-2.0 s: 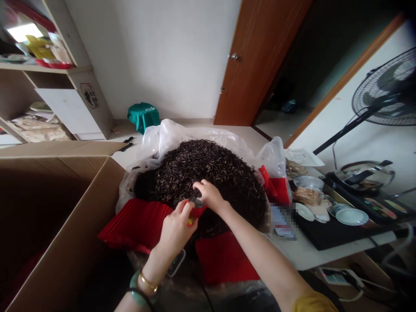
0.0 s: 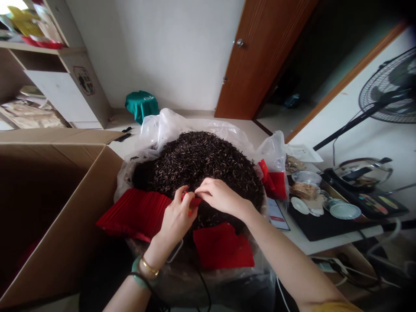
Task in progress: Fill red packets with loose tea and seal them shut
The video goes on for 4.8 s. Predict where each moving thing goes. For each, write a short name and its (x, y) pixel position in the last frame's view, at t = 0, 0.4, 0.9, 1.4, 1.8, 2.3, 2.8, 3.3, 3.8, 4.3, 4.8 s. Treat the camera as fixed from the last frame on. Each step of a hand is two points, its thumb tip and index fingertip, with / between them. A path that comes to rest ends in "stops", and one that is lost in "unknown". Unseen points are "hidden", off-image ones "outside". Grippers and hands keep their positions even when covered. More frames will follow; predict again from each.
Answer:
red tea packet with gold label: (194, 203) (192, 201) (192, 201) (194, 197) (192, 203) (190, 205) (189, 204) (188, 205) (197, 210) (197, 207) (202, 215)
left hand: (192, 206)/(193, 196) (191, 203)/(188, 186) (193, 205)/(183, 180) (186, 208)/(190, 194) (194, 208)/(191, 208) (194, 210)/(192, 210) (194, 212)/(193, 208) (198, 211)/(196, 205) (200, 201)/(195, 194) (194, 196)/(190, 196) (199, 200)/(196, 199)
right hand: (201, 193)/(195, 199) (195, 195)/(193, 198) (193, 200)/(193, 191) (197, 187)/(199, 194) (193, 194)/(194, 201) (191, 217)/(194, 216) (191, 219)/(195, 218) (192, 211)/(189, 211) (200, 198)/(201, 200) stops

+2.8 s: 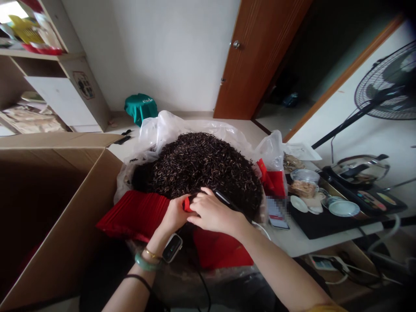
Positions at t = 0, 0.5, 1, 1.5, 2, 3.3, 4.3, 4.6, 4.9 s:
red tea packet with gold label: (187, 205) (187, 205) (195, 210) (195, 207) (200, 215) (196, 215) (196, 220) stops
black handheld heat sealer: (227, 201) (227, 201) (227, 201) (227, 201) (227, 201) (226, 205) (213, 200) stops
left hand: (192, 212)/(192, 208) (196, 211)/(195, 205) (197, 201)/(193, 194) (192, 196)/(188, 196) (197, 200)/(194, 199) (205, 205)/(200, 203) (206, 208)/(204, 203) stops
right hand: (189, 219)/(194, 218) (190, 211)/(187, 211) (198, 198)/(199, 200) (199, 196)/(196, 198) (200, 198)/(199, 198) (228, 211)/(225, 196) (209, 208)/(203, 199) (209, 205)/(203, 200) (209, 202)/(203, 199)

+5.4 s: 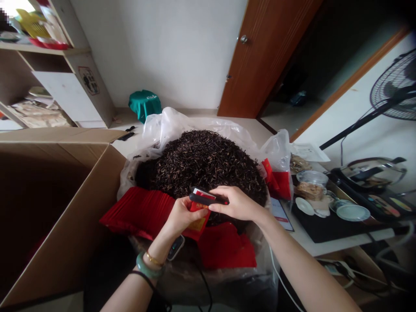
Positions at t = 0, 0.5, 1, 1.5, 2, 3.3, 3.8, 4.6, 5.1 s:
red tea packet with gold label: (198, 220) (198, 219) (198, 219) (198, 220) (198, 221) (200, 219) (172, 190) hidden hidden
black handheld heat sealer: (213, 198) (212, 197) (212, 197) (211, 198) (212, 198) hidden (226, 197) (229, 200) (229, 200)
left hand: (211, 210)/(207, 205) (211, 211)/(204, 209) (210, 207)/(204, 207) (208, 203)/(204, 201) (207, 204)/(204, 202) (196, 191)/(198, 199) (168, 180)/(164, 179) (202, 235)/(206, 226) (198, 226)/(202, 227)
right hand: (209, 206)/(204, 197) (208, 202)/(203, 198) (207, 202)/(203, 199) (206, 202)/(202, 200) (207, 204)/(202, 193) (204, 192)/(205, 199) (216, 201)/(213, 202) (221, 228)/(218, 226) (218, 224)/(217, 225)

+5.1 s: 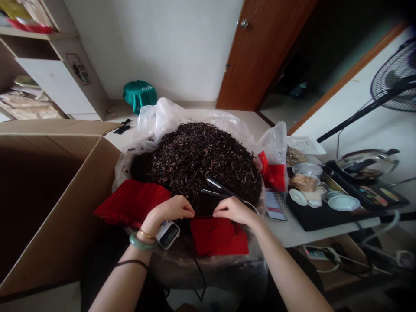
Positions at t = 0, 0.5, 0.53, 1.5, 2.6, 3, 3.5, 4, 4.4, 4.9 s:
red tea packet with gold label: (211, 226) (201, 199) (200, 201) (204, 202) (203, 205) (206, 207) (206, 211) (191, 207) stops
black handheld heat sealer: (222, 192) (222, 192) (222, 192) (222, 192) (222, 192) (222, 192) (222, 192) (221, 190) (226, 185) (229, 184)
left hand: (192, 216)/(197, 218) (200, 195)/(200, 198) (201, 197)/(200, 200) (198, 201)/(202, 202) (200, 202)/(203, 200) (206, 213)/(211, 194) (202, 216)/(209, 196) (191, 204)/(193, 191) (191, 201)/(189, 188) (194, 203)/(190, 195)
right hand: (213, 215)/(212, 216) (214, 199)/(211, 191) (212, 199)/(209, 186) (203, 201)/(205, 211) (201, 208)/(195, 213) (207, 204)/(196, 198) (212, 196)/(191, 201) (219, 183)/(206, 191) (217, 194)/(209, 187) (192, 203)/(189, 187)

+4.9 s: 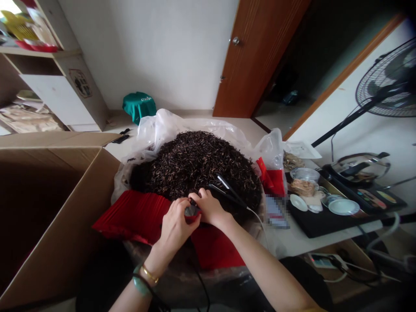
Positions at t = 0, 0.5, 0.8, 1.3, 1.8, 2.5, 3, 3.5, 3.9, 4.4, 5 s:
red tea packet with gold label: (192, 214) (189, 213) (191, 214) (191, 214) (189, 216) (187, 216) (188, 213) (191, 215) (193, 214) (201, 203) (189, 207)
left hand: (195, 213)/(191, 205) (191, 214)/(189, 204) (194, 214)/(190, 203) (195, 212)/(187, 201) (193, 212)/(189, 210) (186, 208)/(188, 207) (189, 209)/(192, 210) (190, 209)/(190, 211) (192, 212)/(194, 209) (193, 215)/(194, 220) (193, 212)/(189, 195)
right hand: (193, 213)/(189, 196) (197, 207)/(194, 200) (203, 198)/(199, 190) (192, 201)/(190, 190) (196, 198)/(192, 191) (196, 203)/(188, 200) (198, 206)/(190, 196) (200, 209)/(198, 207) (195, 215)/(195, 215) (202, 197)/(202, 199) (187, 209)/(188, 211)

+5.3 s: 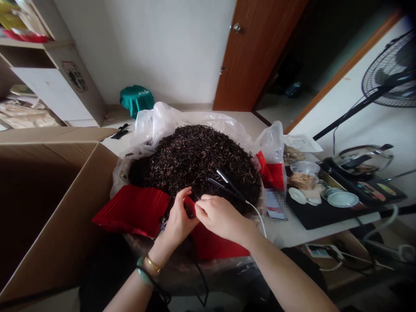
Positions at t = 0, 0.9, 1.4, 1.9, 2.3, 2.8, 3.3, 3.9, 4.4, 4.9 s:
red tea packet with gold label: (190, 205) (195, 212) (197, 213) (192, 195) (183, 195) (193, 209) stops
left hand: (195, 210)/(189, 191) (192, 211)/(192, 211) (190, 211)/(191, 214) (184, 200)/(183, 200) (168, 198)/(170, 200) (186, 200)/(189, 200) (190, 203)/(194, 204) (190, 202)/(195, 202) (190, 204)/(192, 206) (187, 204)/(191, 189)
right hand: (199, 206)/(200, 217) (207, 208)/(198, 213) (203, 218)/(194, 198) (209, 200)/(203, 195) (214, 194)/(212, 187) (195, 192)/(195, 183) (197, 196)/(187, 187) (201, 189)/(184, 190) (197, 194)/(197, 201) (196, 207)/(189, 196)

